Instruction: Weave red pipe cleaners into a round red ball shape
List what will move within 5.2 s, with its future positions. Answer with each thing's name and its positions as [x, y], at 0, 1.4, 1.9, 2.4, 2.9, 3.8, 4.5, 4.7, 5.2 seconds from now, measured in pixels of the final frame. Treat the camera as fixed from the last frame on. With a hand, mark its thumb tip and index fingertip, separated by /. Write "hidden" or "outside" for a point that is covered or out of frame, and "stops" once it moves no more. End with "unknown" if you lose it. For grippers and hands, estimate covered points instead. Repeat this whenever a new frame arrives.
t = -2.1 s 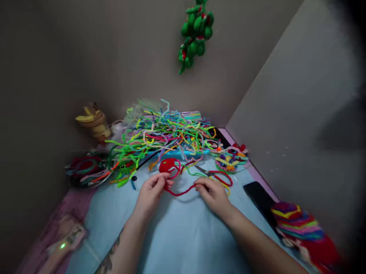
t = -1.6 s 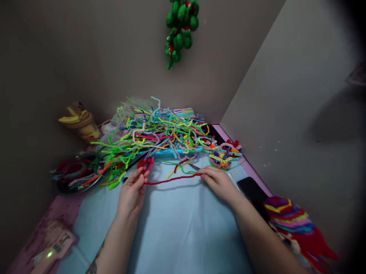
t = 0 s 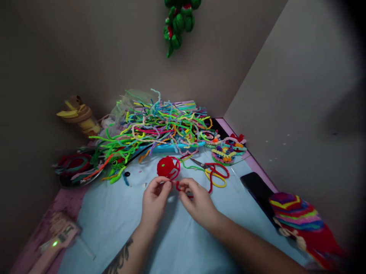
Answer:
round red woven pipe cleaner piece: [168, 168] [176, 178] [178, 179] stops
left hand: [172, 182]/[170, 180] [173, 184]/[169, 172] [175, 185]/[172, 173] [176, 186]/[174, 175] [180, 188]/[171, 169] [173, 183]/[172, 177] [174, 183]/[172, 177] [173, 184]/[171, 177] [176, 186]/[171, 176]
right hand: [183, 192]/[178, 185] [188, 182]/[183, 182] [187, 185]/[184, 188] [186, 187]/[182, 188] [185, 187]/[181, 186] [189, 187]/[181, 186] [186, 187]/[179, 186] stops

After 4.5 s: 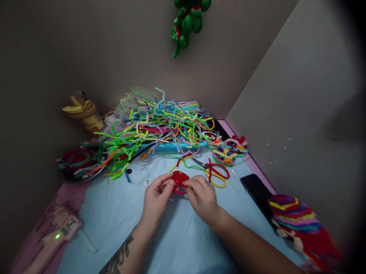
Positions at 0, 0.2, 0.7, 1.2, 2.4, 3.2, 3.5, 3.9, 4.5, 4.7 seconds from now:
left hand: [176, 181]/[174, 175] [176, 182]/[173, 175] [178, 184]/[173, 174] [181, 187]/[177, 175] [179, 186]/[175, 175] [182, 188]/[174, 173] [181, 185]/[171, 171] [178, 184]/[172, 172] [173, 181]/[162, 177] [172, 181]/[160, 180]

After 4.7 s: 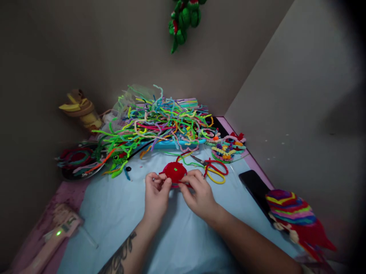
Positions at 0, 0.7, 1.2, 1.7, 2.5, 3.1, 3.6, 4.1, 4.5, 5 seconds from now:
right hand: [182, 184]/[179, 183] [183, 182]/[179, 178] [183, 182]/[179, 182] [180, 185]/[175, 182] [180, 182]/[177, 185] [182, 183]/[180, 186] [184, 183]/[175, 182] [184, 180]/[181, 181] [183, 174]/[183, 177] [183, 176]/[183, 181]

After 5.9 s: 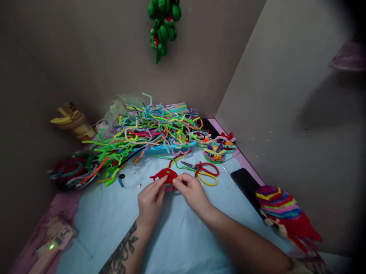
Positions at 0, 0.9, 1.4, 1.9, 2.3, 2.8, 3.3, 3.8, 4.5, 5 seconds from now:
round red woven pipe cleaner piece: [166, 178] [168, 179] [168, 181] [147, 172] [163, 179] [168, 181] [164, 180] [165, 180] [160, 179] [163, 177]
left hand: [165, 186]/[167, 177] [166, 182]/[166, 175] [164, 182]/[163, 176] [141, 172]/[140, 168] [160, 180]/[159, 174] [163, 182]/[163, 175] [159, 179]/[157, 174] [164, 183]/[163, 177] [161, 181]/[160, 175] [166, 187]/[165, 180]
right hand: [173, 179]/[176, 187] [174, 181]/[175, 187] [179, 178]/[177, 180] [196, 169]/[190, 170] [187, 171]/[187, 174] [182, 175]/[183, 176] [175, 180]/[175, 176] [164, 194]/[163, 194] [176, 180]/[175, 181] [173, 179]/[175, 180]

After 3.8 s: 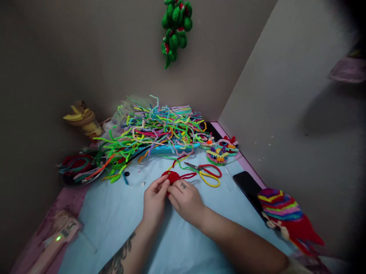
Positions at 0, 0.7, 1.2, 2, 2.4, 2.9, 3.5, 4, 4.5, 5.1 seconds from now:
round red woven pipe cleaner piece: [170, 178] [166, 177] [168, 176] [169, 176] [166, 175] [171, 178] [173, 175] [171, 179] [170, 180] [178, 171]
left hand: [170, 181]/[168, 176] [166, 179]/[165, 174] [171, 185]/[170, 179] [172, 185]/[171, 179] [165, 180]/[163, 173] [169, 181]/[168, 175] [167, 179]/[163, 168] [170, 187]/[176, 180] [171, 188]/[175, 183] [165, 183]/[157, 167]
right hand: [169, 191]/[167, 192] [182, 178]/[180, 180] [178, 178]/[180, 179] [177, 180]/[178, 182] [174, 190]/[172, 180] [191, 166]/[189, 164] [179, 179]/[178, 179] [180, 185]/[176, 183] [181, 186]/[176, 186] [188, 173]/[187, 174]

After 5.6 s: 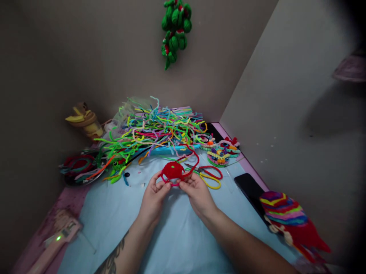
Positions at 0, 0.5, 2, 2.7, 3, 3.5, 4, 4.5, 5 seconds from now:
round red woven pipe cleaner piece: [173, 173] [171, 175] [171, 178] stops
left hand: [172, 184]/[165, 171] [172, 184]/[170, 176] [174, 186]/[174, 193] [167, 180]/[170, 181] [166, 181]/[166, 186] [171, 184]/[172, 183] [169, 183]/[167, 190] [172, 185]/[165, 181] [173, 190]/[172, 177]

